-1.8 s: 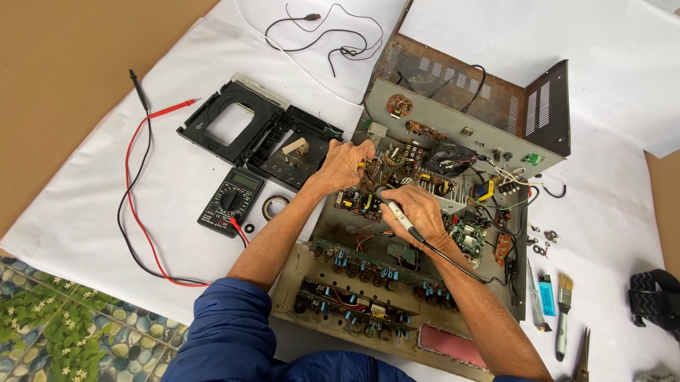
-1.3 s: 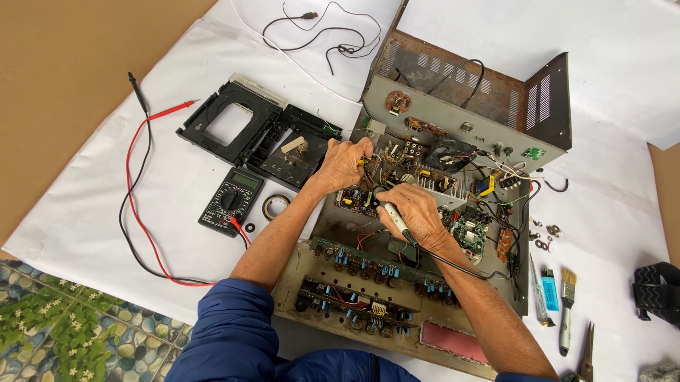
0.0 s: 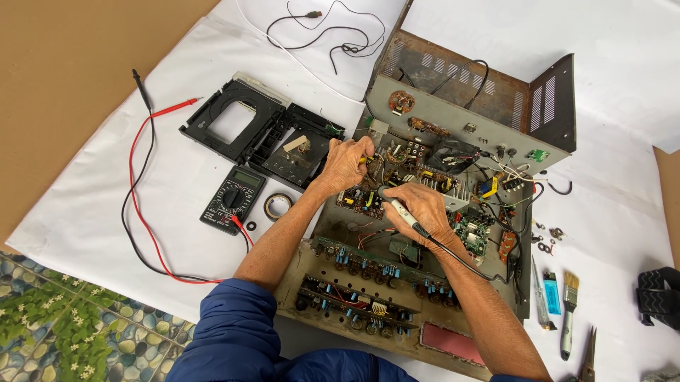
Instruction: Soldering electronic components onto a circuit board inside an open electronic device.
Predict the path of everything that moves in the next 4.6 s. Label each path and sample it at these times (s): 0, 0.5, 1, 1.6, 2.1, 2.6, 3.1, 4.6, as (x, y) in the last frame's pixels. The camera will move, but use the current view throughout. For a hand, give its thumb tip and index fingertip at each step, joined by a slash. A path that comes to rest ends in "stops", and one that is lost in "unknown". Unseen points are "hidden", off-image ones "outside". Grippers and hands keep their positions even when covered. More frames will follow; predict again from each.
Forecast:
right hand: (384, 203)/(385, 193) (380, 203)/(384, 194) (379, 201)/(386, 194) (378, 191)/(391, 194) (376, 198)/(388, 194) (383, 199)/(384, 188) (381, 182)/(395, 174) (389, 195)/(386, 189)

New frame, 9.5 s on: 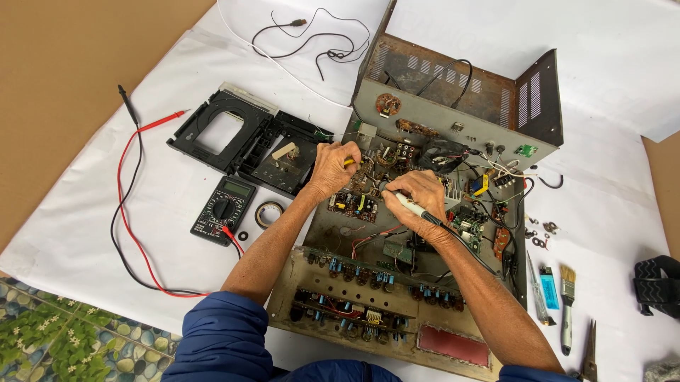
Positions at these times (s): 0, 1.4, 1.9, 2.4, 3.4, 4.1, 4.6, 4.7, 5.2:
white soldering iron: (410, 205) (395, 215) (398, 213) (398, 213) (398, 213) (399, 211) (391, 218) (396, 212) (401, 211)
right hand: (376, 190)/(385, 185) (371, 202)/(374, 198) (377, 201)/(375, 196) (378, 203)/(377, 198) (377, 201)/(376, 197) (379, 199)/(378, 192) (372, 208)/(374, 203) (377, 203)/(375, 199) (379, 199)/(376, 190)

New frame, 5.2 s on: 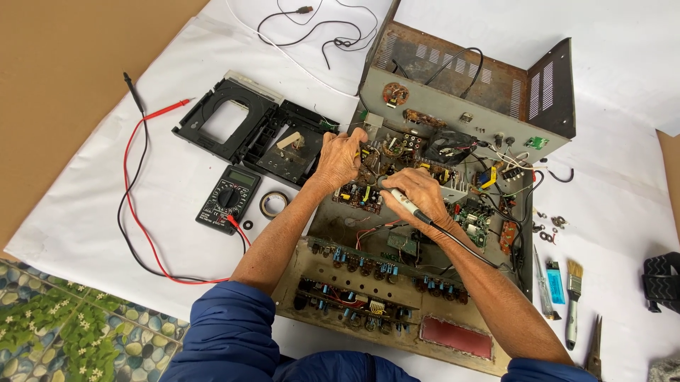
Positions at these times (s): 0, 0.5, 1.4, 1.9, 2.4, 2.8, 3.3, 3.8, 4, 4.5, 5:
white soldering iron: (405, 203) (403, 202) (401, 206) (396, 210) (407, 200) (406, 201) (405, 203) (394, 212) (397, 209) stops
left hand: (358, 159)/(362, 144) (357, 160)/(358, 150) stops
right hand: (383, 190)/(380, 181) (382, 192)/(380, 185) (380, 194)/(378, 187) (379, 200)/(378, 196) (381, 191)/(382, 186) (381, 191)/(381, 186) (381, 192)/(379, 184) (378, 203)/(377, 199) (376, 196)/(380, 190) (376, 195)/(376, 190) (375, 191)/(381, 188)

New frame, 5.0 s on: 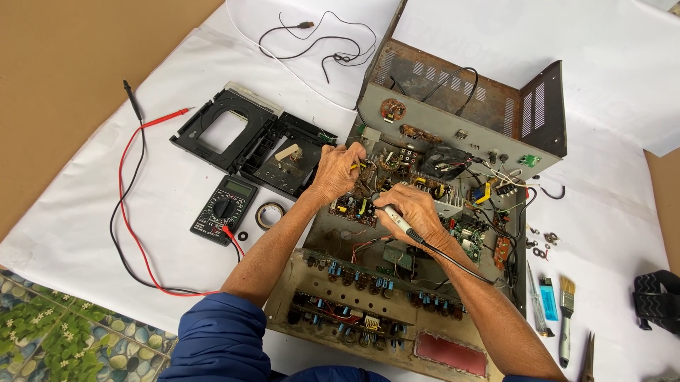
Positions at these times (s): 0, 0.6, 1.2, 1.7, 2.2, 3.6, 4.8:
white soldering iron: (397, 219) (397, 220) (404, 211) (407, 209) (405, 211) (402, 220) (401, 216)
right hand: (373, 205)/(378, 202) (378, 209)/(375, 202) (381, 203)/(381, 194) (380, 181)/(384, 181) (375, 202)/(378, 190) (382, 207)/(383, 204) (381, 204)/(382, 196)

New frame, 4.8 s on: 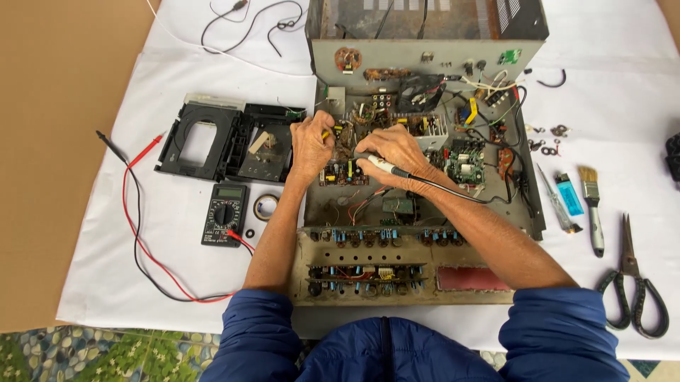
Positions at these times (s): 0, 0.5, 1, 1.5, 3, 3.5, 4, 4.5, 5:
white soldering iron: (381, 164) (377, 160) (379, 154) (385, 160) (379, 179) stops
right hand: (358, 160)/(356, 152) (360, 161)/(351, 151) (357, 155)/(352, 145) (360, 157)/(357, 151) (358, 179)/(356, 172) stops

